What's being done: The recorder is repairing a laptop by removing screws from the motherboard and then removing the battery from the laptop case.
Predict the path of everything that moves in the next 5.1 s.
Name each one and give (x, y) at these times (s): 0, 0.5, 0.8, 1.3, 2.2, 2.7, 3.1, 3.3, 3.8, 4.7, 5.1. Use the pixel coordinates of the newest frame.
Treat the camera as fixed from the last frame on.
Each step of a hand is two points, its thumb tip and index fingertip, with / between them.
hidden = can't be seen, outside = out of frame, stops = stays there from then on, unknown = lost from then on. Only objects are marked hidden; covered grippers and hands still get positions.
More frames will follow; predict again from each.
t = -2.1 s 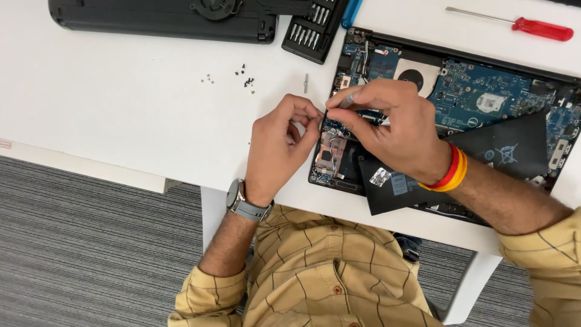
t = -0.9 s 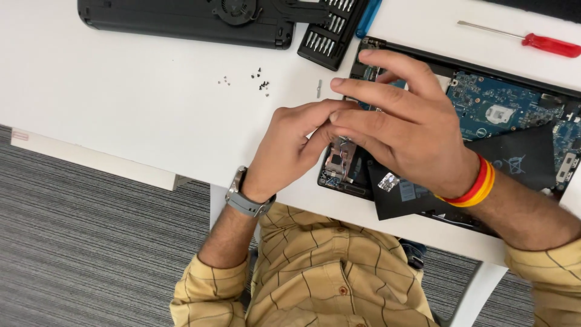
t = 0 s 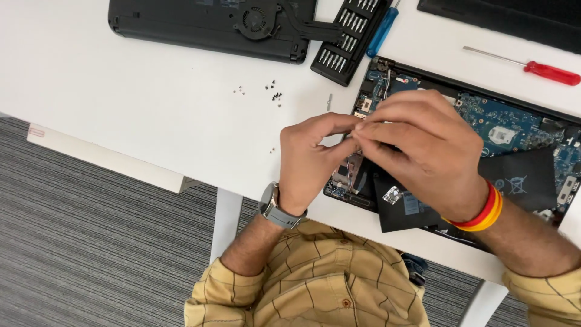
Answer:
left hand: (361, 134)/(360, 118) (349, 136)/(361, 117) (358, 134)/(356, 115) (357, 142)/(360, 114) (356, 131)/(351, 112) (357, 136)/(358, 117) (354, 137)/(361, 115) (353, 129)/(353, 109) (354, 128)/(345, 108) (357, 129)/(351, 115) (361, 130)/(363, 113)
right hand: (358, 136)/(365, 128) (358, 142)/(358, 129) (355, 134)/(361, 118) (348, 132)/(350, 109) (351, 130)/(355, 112) (353, 134)/(351, 116) (353, 132)/(352, 118) (350, 137)/(351, 114) (353, 129)/(356, 110) (355, 135)/(358, 117) (365, 123)/(362, 103)

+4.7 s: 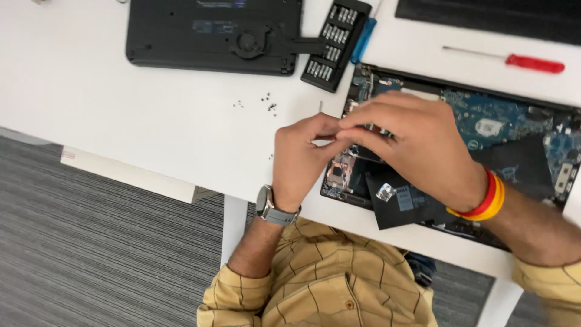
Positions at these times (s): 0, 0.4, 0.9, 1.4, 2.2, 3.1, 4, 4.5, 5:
silver precision screwdriver: hidden hidden (364, 112) (337, 132) hidden hidden (345, 127) (360, 122) (375, 131)
left hand: (351, 133)/(344, 121) (355, 134)/(355, 118) (362, 134)/(359, 121) (339, 140)/(342, 122) (353, 134)/(345, 122) (353, 132)/(348, 117) (347, 137)/(346, 114) (335, 145)/(339, 136) (333, 143)/(330, 136)
right hand: (344, 138)/(345, 122) (357, 127)/(353, 108) (377, 126)/(368, 115) (341, 135)/(331, 116) (345, 133)/(350, 115) (347, 130)/(345, 115) (341, 144)/(335, 121) (360, 121)/(361, 98) (368, 136)/(375, 115)

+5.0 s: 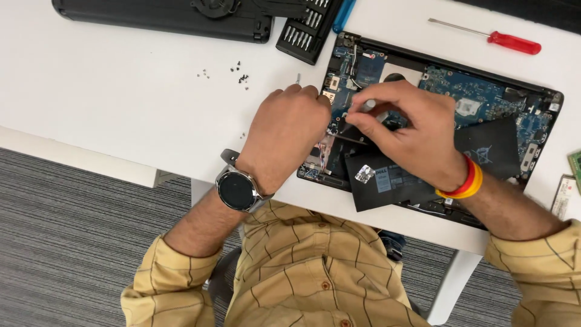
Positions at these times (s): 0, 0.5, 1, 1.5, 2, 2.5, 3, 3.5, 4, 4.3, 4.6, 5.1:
silver precision screwdriver: (360, 112) (354, 114) (356, 112) (346, 114) (352, 124) (356, 131) (398, 69) (417, 70) hidden hidden hidden hidden
left hand: (312, 125)/(310, 117) (316, 125)/(311, 113) (318, 120)/(323, 109) (314, 112)/(319, 100) (328, 109)/(326, 97) (331, 113)/(330, 104) (319, 115)/(318, 104) (300, 106)/(288, 106) (374, 129)/(380, 100) (362, 138)/(379, 118) (356, 137)/(378, 117) (352, 137)/(375, 119)
right hand: (353, 116)/(361, 94) (343, 125)/(352, 103) (352, 126)/(348, 106) (346, 136)/(369, 128) (350, 130)/(370, 123) (362, 144)/(375, 133) (385, 88)/(389, 64) (400, 86)/(396, 71) (351, 136)/(356, 126) (350, 140)/(354, 127) stops

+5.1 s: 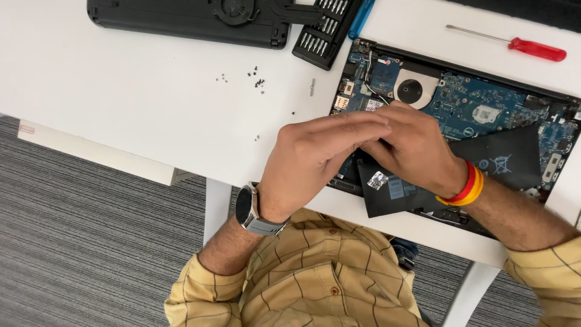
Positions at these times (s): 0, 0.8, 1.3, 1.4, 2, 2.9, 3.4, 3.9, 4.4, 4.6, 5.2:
silver precision screwdriver: hidden hidden hidden (359, 127) (361, 125) (365, 127) (401, 107) (399, 105) (402, 95) (400, 93) (403, 96)
left hand: (360, 142)/(383, 124) (368, 141)/(379, 125) (377, 136)/(379, 113) (366, 136)/(371, 115) (364, 131)/(360, 111) (377, 137)/(361, 116) (349, 150)/(350, 139) (339, 152)/(346, 143) (234, 98)/(231, 91) (242, 95)/(239, 89) (237, 80)/(232, 74)
right hand: (357, 145)/(360, 128) (368, 139)/(360, 123) (363, 137)/(364, 120) (360, 139)/(352, 122) (356, 142)/(355, 118) (358, 146)/(360, 122) (390, 121)/(393, 102) (386, 119)/(392, 101) (390, 111)/(393, 91) (388, 109)/(390, 90) (396, 111)/(399, 94)

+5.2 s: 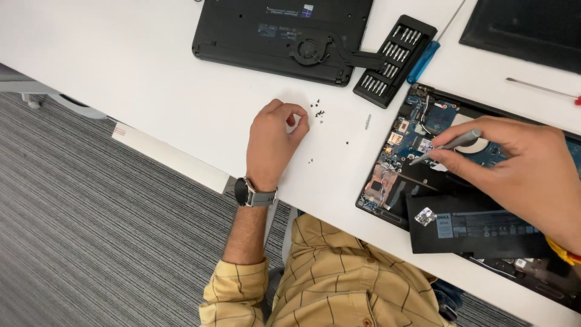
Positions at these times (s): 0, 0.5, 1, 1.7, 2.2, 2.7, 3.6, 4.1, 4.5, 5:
silver precision screwdriver: (447, 146) (446, 143) (451, 135) (466, 139) (456, 139) (465, 134) (434, 146) (482, 117) (483, 116) (490, 117)
left hand: (305, 120)/(302, 116) (320, 100)/(318, 99) (338, 156)/(336, 146) (335, 297)/(361, 281) (392, 175)/(394, 163) (384, 174)/(392, 147) (385, 172)/(398, 150) (388, 169)/(449, 100) (384, 172)/(437, 95) (400, 139)/(421, 69)
right hand: (439, 158)/(442, 145) (440, 159)/(444, 144) (444, 148)/(445, 136) (457, 146)/(460, 144) (462, 139)/(499, 101) (463, 140)/(506, 100) (429, 153)/(447, 126) (484, 111)/(530, 94) (487, 110)/(529, 92) (492, 113)/(535, 95)

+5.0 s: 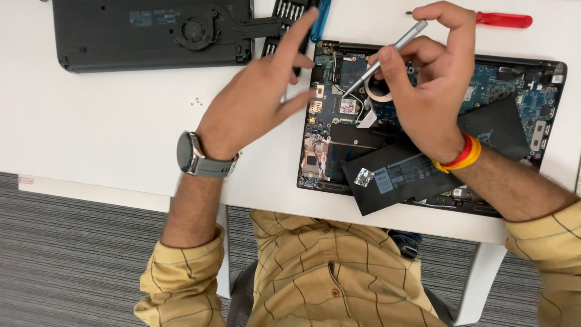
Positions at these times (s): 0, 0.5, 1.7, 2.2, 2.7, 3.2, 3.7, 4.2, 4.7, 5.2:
silver precision screwdriver: (385, 59) (386, 62) (401, 46) (403, 34) (380, 72) (380, 75) (361, 110) (347, 107) (339, 109) (354, 83)
left hand: (313, 103)/(307, 21) (327, 71)/(305, 29) (334, 73)/(305, 40) (325, 79)/(318, 55) (320, 143)/(318, 131) (321, 152)/(318, 131) (295, 160)/(293, 144) (327, 143)/(317, 137) (325, 151)/(319, 146) (314, 132)/(313, 126)
right hand: (387, 55)/(418, 26) (389, 56)/(419, 29) (409, 37)/(439, 13) (408, 39)/outside (380, 71)/(412, 47) (377, 76)/(401, 50) (367, 108)/(395, 72) (347, 112)/(371, 82) (338, 115)/(358, 88) (353, 87)/(384, 56)

